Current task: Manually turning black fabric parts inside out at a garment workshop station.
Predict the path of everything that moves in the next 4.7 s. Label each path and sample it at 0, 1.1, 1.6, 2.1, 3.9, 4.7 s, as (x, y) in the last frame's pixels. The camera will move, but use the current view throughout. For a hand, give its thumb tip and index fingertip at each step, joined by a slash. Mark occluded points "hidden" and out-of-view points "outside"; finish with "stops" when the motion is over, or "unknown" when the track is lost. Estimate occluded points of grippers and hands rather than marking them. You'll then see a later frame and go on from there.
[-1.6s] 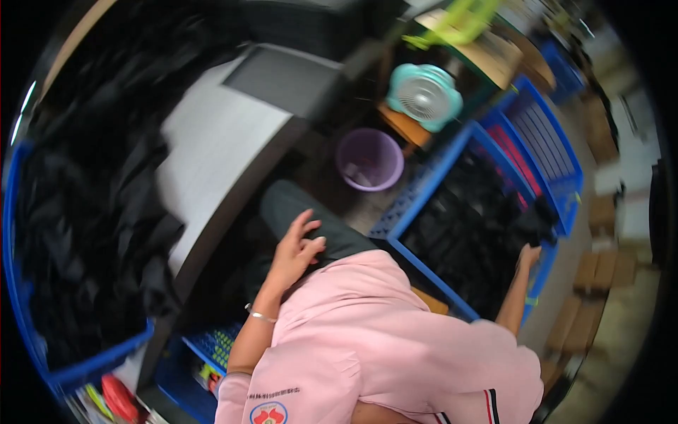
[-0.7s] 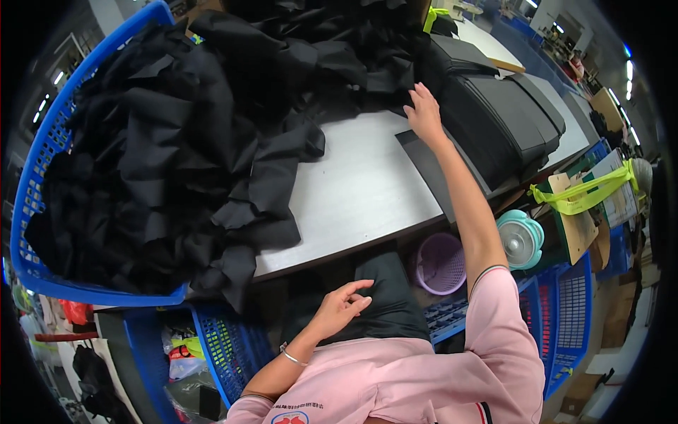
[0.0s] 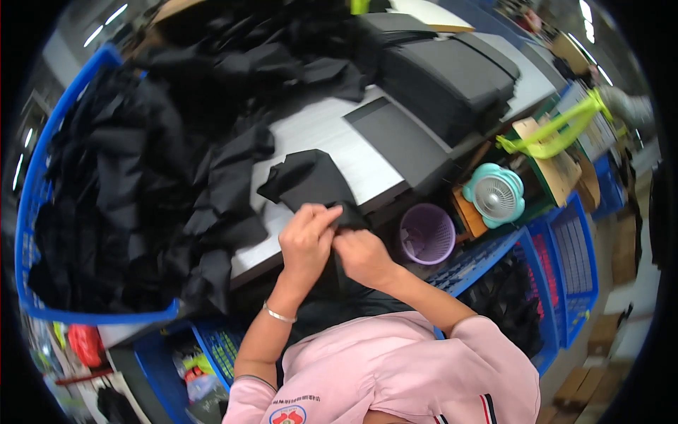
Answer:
black fabric sleeve with loop: (309, 184) (372, 273) (375, 236) (342, 225) (293, 280) (318, 304)
left hand: (332, 226)/(337, 212) (321, 244)/(316, 247) (407, 328)/(370, 284) (311, 206)/(317, 202) (291, 196)/(286, 184) (297, 284)/(292, 266)
right hand: (335, 251)/(335, 246) (329, 233)/(316, 210) (338, 180)/(332, 171) (320, 219)/(314, 204) (325, 281)/(320, 282) (344, 223)/(324, 226)

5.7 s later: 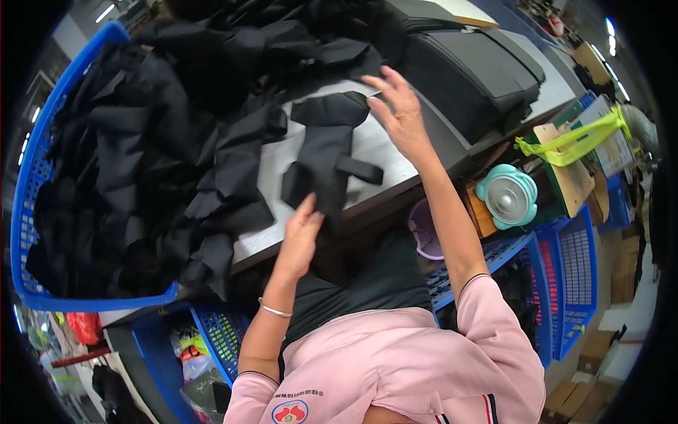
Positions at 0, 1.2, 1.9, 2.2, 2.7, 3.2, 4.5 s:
black fabric sleeve with loop: (326, 154) (324, 156) (323, 145) (322, 147) (320, 141) (320, 141) (329, 133)
dark gray rectangular panel: (440, 136) (440, 136) (440, 136) (440, 136) (399, 122) (375, 188) (355, 221)
left hand: (318, 213)/(320, 200) (326, 178)/(317, 167) (287, 171)/(279, 158) (313, 185)/(288, 163) (311, 192)/(286, 171) (367, 234)/(360, 182) (324, 183)/(333, 161)
right hand: (371, 100)/(370, 84) (347, 175)/(349, 170) (370, 149)/(374, 143) (355, 184)/(363, 171) (409, 155)/(415, 142) (408, 204)/(404, 194) (380, 226)/(377, 203)

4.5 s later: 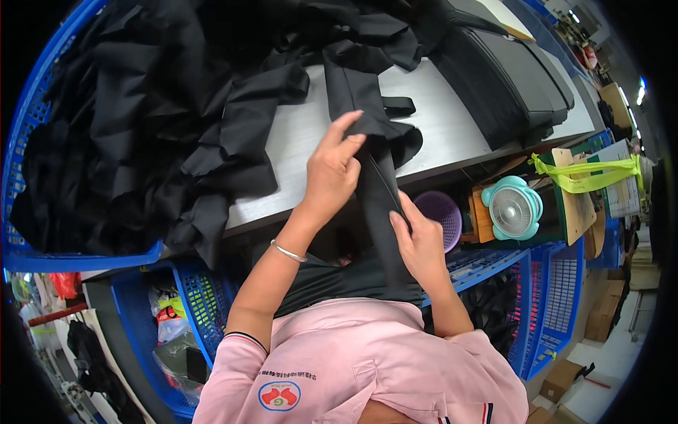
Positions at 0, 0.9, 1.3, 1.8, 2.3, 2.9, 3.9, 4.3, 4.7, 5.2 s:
black fabric sleeve with loop: (362, 104) (395, 133) (392, 142) (383, 142) (374, 139) (380, 130) (364, 209) (353, 220) (363, 221) (360, 235)
dark gray rectangular panel: (381, 207) (386, 229) (381, 230) hidden hidden hidden (361, 158) (346, 182) (356, 184) (362, 188)
left hand: (345, 156)/(360, 135) (362, 205)/(367, 168) (371, 210)/(383, 183) (361, 218)/(368, 182) (321, 206)/(321, 183) (351, 210)/(359, 214) (339, 223)/(343, 214) (333, 220)/(336, 211) (340, 221)/(349, 217) (343, 225)/(343, 213)
right hand: (395, 215)/(397, 190) (418, 168)/(404, 151) (417, 172)/(399, 154) (411, 168)/(392, 152) (382, 183)/(376, 158) (353, 195)/(353, 175) (400, 192)/(406, 188) (375, 215)/(375, 208) (394, 211)/(394, 206) (406, 215)/(389, 212)

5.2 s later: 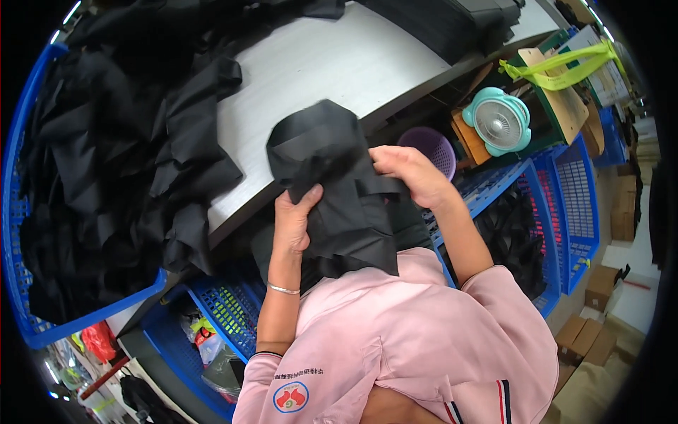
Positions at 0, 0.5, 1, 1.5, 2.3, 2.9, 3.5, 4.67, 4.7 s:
black fabric sleeve with loop: (337, 191) (331, 190) (355, 192) (488, 261) hidden hidden hidden hidden hidden
black fabric sleeve with loop: (316, 7) (316, 7) (316, 7) (316, 7) (316, 7) (321, 76) (337, 105) (349, 211) (351, 214)
left hand: (320, 188)/(317, 175) (302, 187)/(297, 169) (333, 181)/(331, 169) (352, 189)/(354, 177) (302, 205)/(305, 188) (322, 125)/(314, 102) (378, 180)/(387, 163) (305, 197)/(273, 152) (310, 204)/(277, 154)
right hand: (376, 155)/(360, 158) (367, 206)/(355, 187) (395, 196)/(396, 175) (490, 274)/(489, 274) (332, 31)/(334, 14) (328, 178)/(318, 165) (324, 128)/(315, 115) (318, 222)/(301, 210) (316, 225)/(299, 212)

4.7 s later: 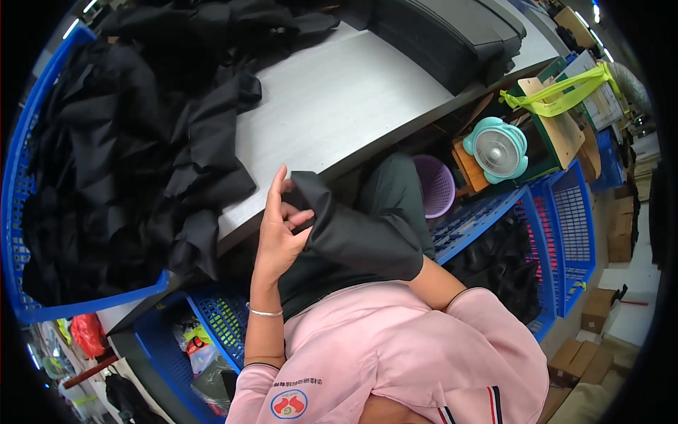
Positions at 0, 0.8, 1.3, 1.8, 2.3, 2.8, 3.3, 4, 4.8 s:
black fabric sleeve with loop: (354, 233) (351, 175) (316, 212) (292, 279) (325, 231) (362, 263) (316, 215) (337, 194) (326, 137)
left hand: (319, 220)/(290, 171) (306, 159)/(315, 160) (244, 160)/(261, 162) (261, 183)/(282, 189) (284, 151)/(302, 161) (373, 223)/(386, 203) (308, 144)/(310, 129) (354, 191)/(354, 163) (293, 162)/(303, 151)
right hand: (325, 238)/(309, 226) (336, 197)/(326, 178) (372, 230)/(385, 187) (401, 145)/(389, 159) (337, 201)/(338, 205) (296, 211)/(296, 211) (389, 164)/(386, 164) (376, 109)/(366, 111) (394, 95)/(412, 103)

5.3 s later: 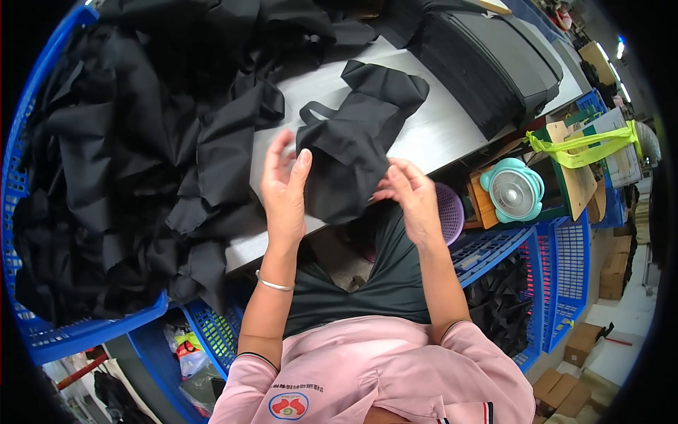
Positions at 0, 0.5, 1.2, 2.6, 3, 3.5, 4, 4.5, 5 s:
black fabric sleeve with loop: (358, 138) (368, 143) (348, 121) (358, 119) (358, 119) (358, 119) (358, 119) (358, 119) (359, 103)
dark gray rectangular panel: (498, 64) (498, 64) (498, 64) (506, 43) (518, 53) (443, 232) (447, 319) (436, 322) (399, 270)
left hand: (307, 153)/(290, 133) (314, 145)/(336, 135) (314, 162)/(307, 146) (362, 217)/(358, 200) (400, 238)/(404, 219) (418, 239)/(441, 229) (421, 264)/(460, 243) (441, 276)/(446, 251) (341, 162)/(346, 140)
right hand: (391, 168)/(381, 163) (417, 159)/(387, 144) (396, 145)/(401, 135) (509, 72)/(510, 68) (520, 88)/(521, 78) (436, 282)/(429, 259) (432, 309)/(424, 294) (423, 296)/(426, 269) (410, 249)/(404, 225)

